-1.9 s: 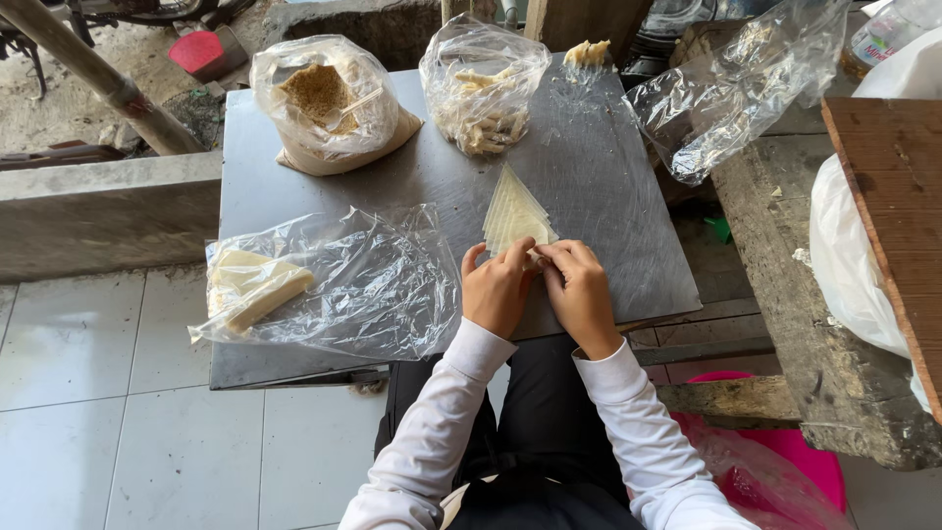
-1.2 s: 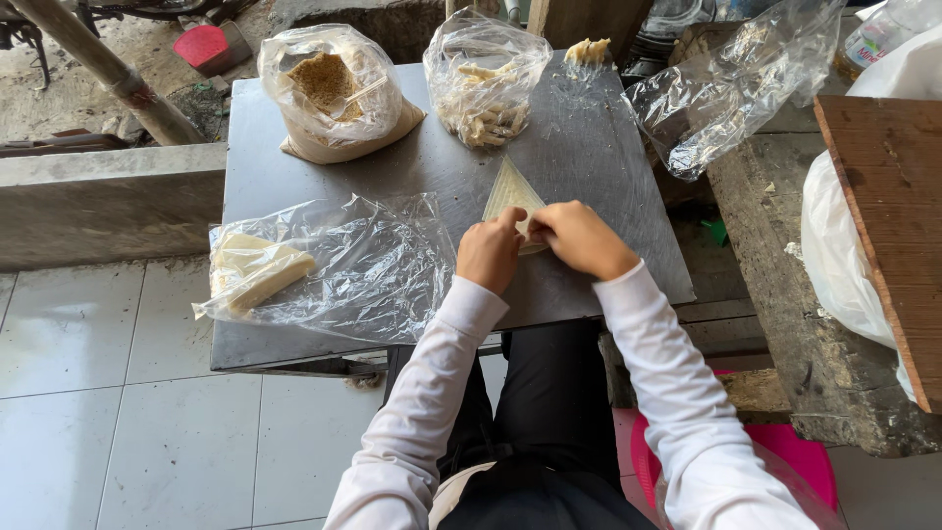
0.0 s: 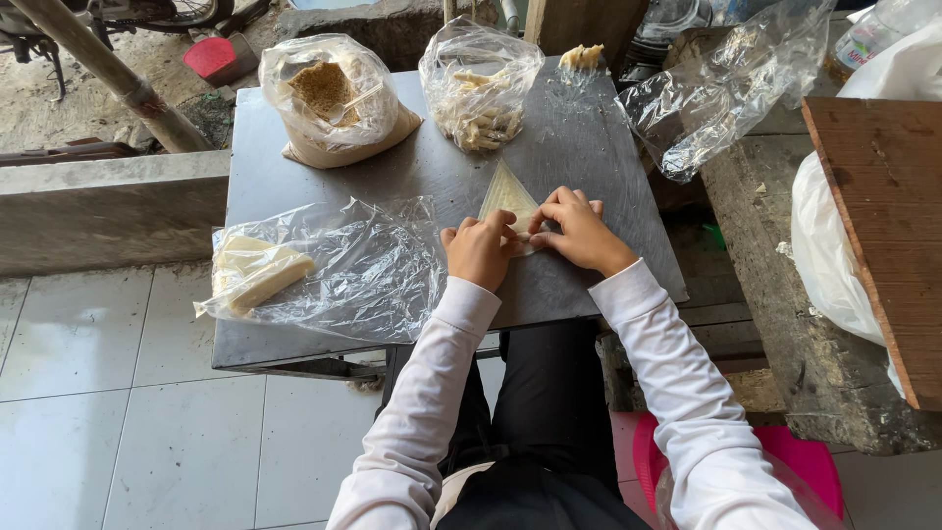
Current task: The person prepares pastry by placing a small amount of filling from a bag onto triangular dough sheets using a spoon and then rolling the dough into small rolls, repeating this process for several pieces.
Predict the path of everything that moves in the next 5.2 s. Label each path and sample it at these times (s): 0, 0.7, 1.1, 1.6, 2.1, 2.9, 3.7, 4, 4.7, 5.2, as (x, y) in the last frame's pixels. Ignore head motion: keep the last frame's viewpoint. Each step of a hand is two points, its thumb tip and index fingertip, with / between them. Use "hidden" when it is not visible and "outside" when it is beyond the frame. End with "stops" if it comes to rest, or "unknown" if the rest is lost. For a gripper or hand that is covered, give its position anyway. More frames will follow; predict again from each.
triangular dough sheet with filling: (515, 222) (516, 219) (515, 218) (513, 212) (514, 201) (510, 184) (510, 80) hidden hidden hidden
clear plastic spoon: (361, 100) (361, 100) (361, 100) (361, 100) (361, 100) (361, 100) (361, 100) (361, 100) (336, 91) (345, 102)
left hand: (518, 243)/(509, 223) (510, 226)/(507, 215) (505, 222)/(504, 209) (504, 213)/(479, 184) (502, 184)/(483, 160) (497, 184)/(494, 166) (510, 201)/(484, 181) (515, 237)/(488, 209) (509, 222)/(497, 213) (506, 227)/(497, 230)
right hand: (534, 247)/(536, 235) (527, 226)/(532, 222) (524, 219)/(528, 215) (521, 210)/(531, 191) (525, 168)/(536, 167) (517, 185)/(516, 177) (520, 76)/(526, 75) (429, 70)/(436, 72) (343, 80)/(341, 81) (383, 74)/(371, 86)

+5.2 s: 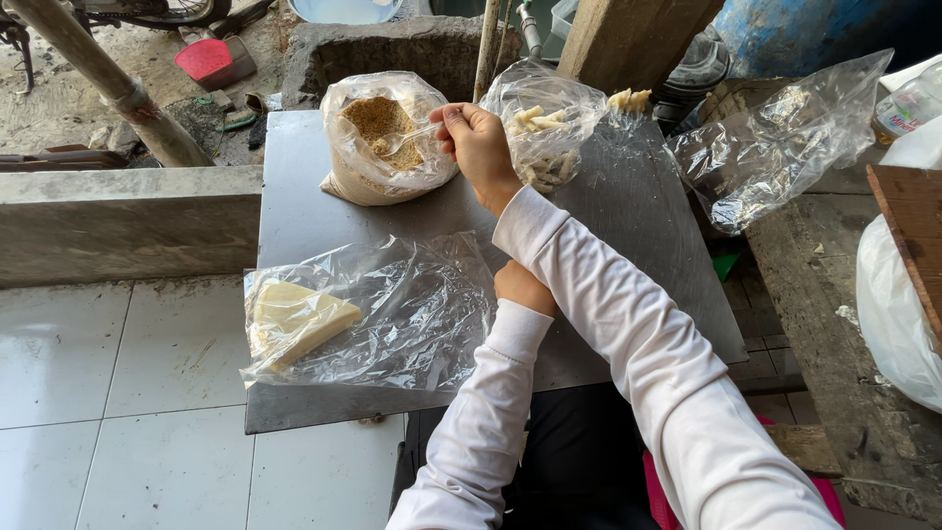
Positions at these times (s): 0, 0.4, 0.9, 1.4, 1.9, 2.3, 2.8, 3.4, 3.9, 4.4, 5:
clear plastic spoon: (406, 138) (434, 116) (581, 205) (602, 271) (608, 277) (610, 274) (631, 251) (415, 136) (425, 139) (425, 139) hidden
left hand: (555, 268)/(543, 270) (560, 278)/(545, 270) (562, 309)/(541, 274) (565, 300)/(548, 275) (554, 297)/(540, 270) (555, 296)/(540, 266) (562, 290)/(562, 264) (567, 289)/(562, 270) (570, 286)/(567, 263) stops
right hand: (448, 110)/(432, 121) (490, 102)/(472, 105) (643, 195)/(622, 197) (646, 252)/(626, 259) (651, 260)/(631, 264) (650, 258)/(633, 263) (681, 238)/(659, 242) (443, 104)/(429, 113) (536, 161)/(502, 117) (613, 293)/(620, 285) (619, 286)/(614, 277)

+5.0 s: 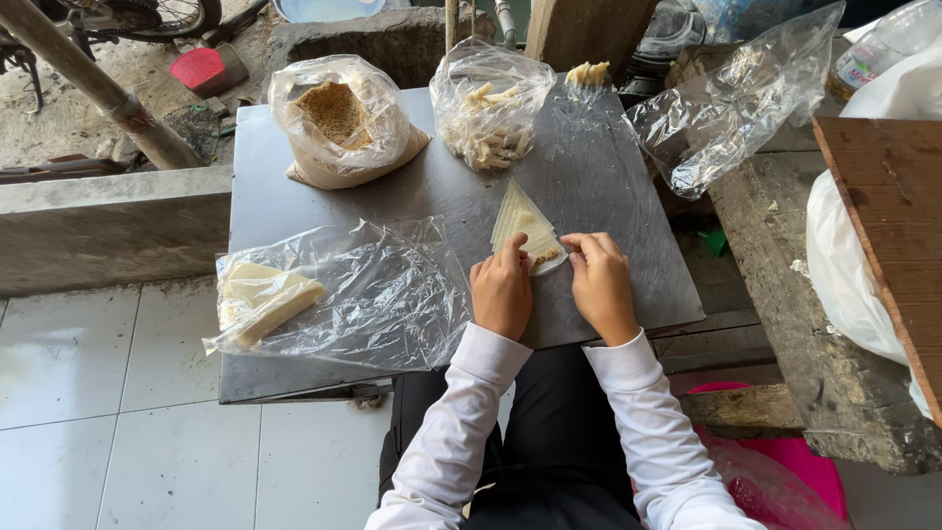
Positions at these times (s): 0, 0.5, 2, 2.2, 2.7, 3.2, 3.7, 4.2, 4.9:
right hand: (571, 252)/(566, 244) (561, 250)/(568, 252) (575, 271)/(563, 261) (565, 265)/(559, 254) (561, 256)/(571, 252) (559, 246)/(562, 247) (547, 258)/(548, 242) (547, 264)/(539, 254) (547, 257)/(540, 251)

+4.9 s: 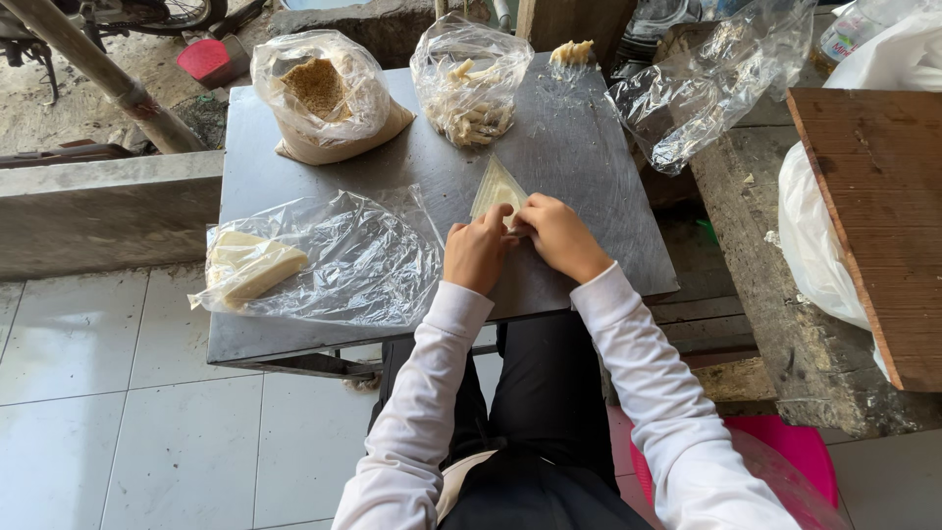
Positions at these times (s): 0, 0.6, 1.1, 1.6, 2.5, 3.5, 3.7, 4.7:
left hand: (512, 237)/(506, 214) (495, 215)/(504, 203) (505, 222)/(500, 210) (509, 223)/(496, 202) (501, 213)/(504, 193) (497, 214)/(498, 189) stops
right hand: (525, 228)/(518, 222) (524, 215)/(522, 210) (520, 217)/(527, 211) (519, 218)/(528, 212) (520, 209)/(519, 204) stops

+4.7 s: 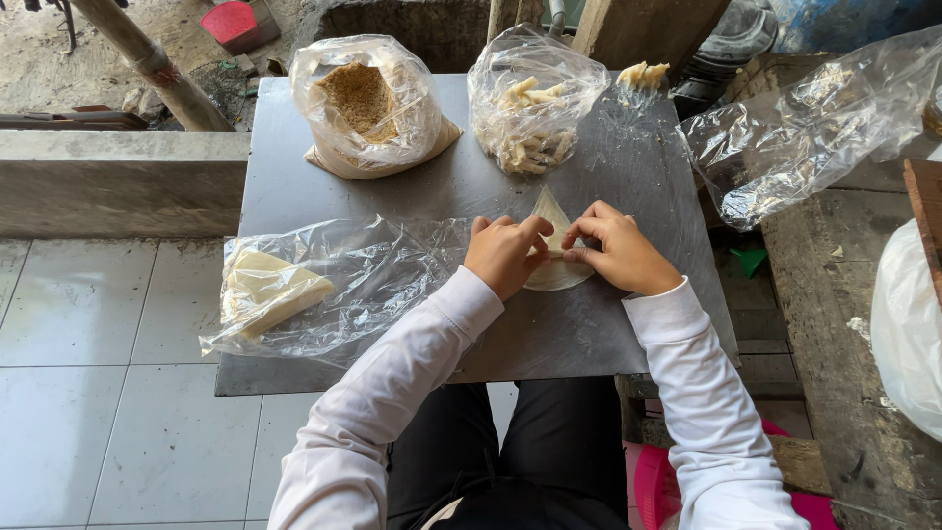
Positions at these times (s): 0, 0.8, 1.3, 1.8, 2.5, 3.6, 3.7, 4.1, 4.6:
triangular dough sheet with filling: (556, 247) (553, 239) (550, 234) (551, 226) (551, 211) (563, 196) (579, 171) hidden hidden
left hand: (544, 255)/(546, 233) (542, 241)/(545, 225) (535, 242)/(540, 219) (533, 239)/(539, 210) (531, 210)/(529, 192) (539, 211)/(527, 194) (546, 248)/(534, 217) (550, 271)/(560, 251) (546, 277)/(553, 270)
right hand: (567, 257)/(568, 245) (566, 244)/(564, 234) (564, 237)/(565, 226) (565, 225)/(569, 216) (556, 223)/(563, 200) (570, 200)/(573, 184) (586, 177)/(589, 160) (532, 73)/(544, 45) (382, 112)/(382, 106)

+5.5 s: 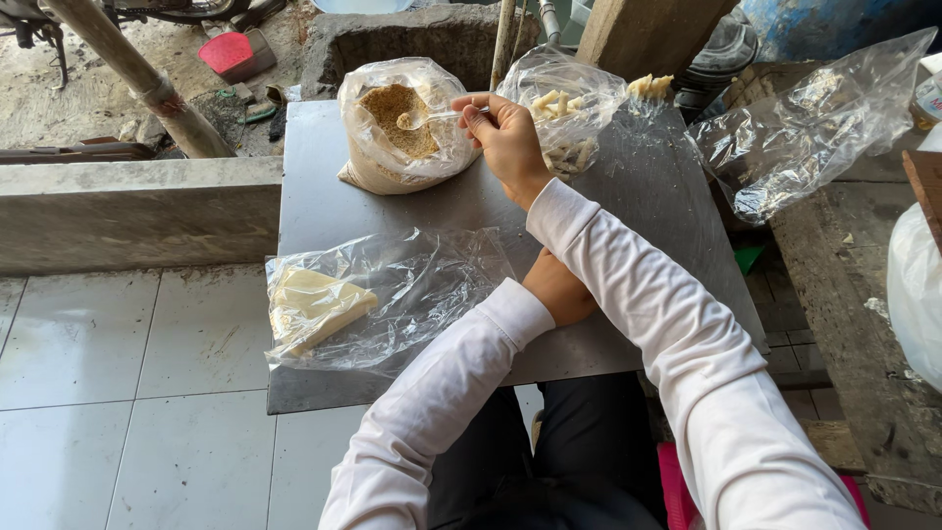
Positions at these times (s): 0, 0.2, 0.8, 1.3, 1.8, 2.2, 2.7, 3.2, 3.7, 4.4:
clear plastic spoon: (434, 118) (435, 134) (438, 121) (590, 168) (613, 270) (612, 277) (645, 267) (519, 142) (433, 154) hidden
left hand: (605, 292)/(615, 266) (603, 294)/(613, 269) (597, 289)/(605, 260) (541, 245)/(529, 233) (550, 288)/(576, 241) (558, 294)/(580, 243) (569, 292)/(577, 245) (552, 289)/(573, 249) (557, 296)/(561, 254) (577, 307)/(559, 268)
right hand: (464, 110)/(451, 106) (451, 125)/(442, 125) (479, 115)/(466, 113) (647, 166)/(628, 163) (663, 258)/(642, 260) (655, 262)/(638, 265) (691, 258)/(673, 259) (568, 145)/(549, 140) (464, 137)/(468, 93) (640, 285)/(642, 277)

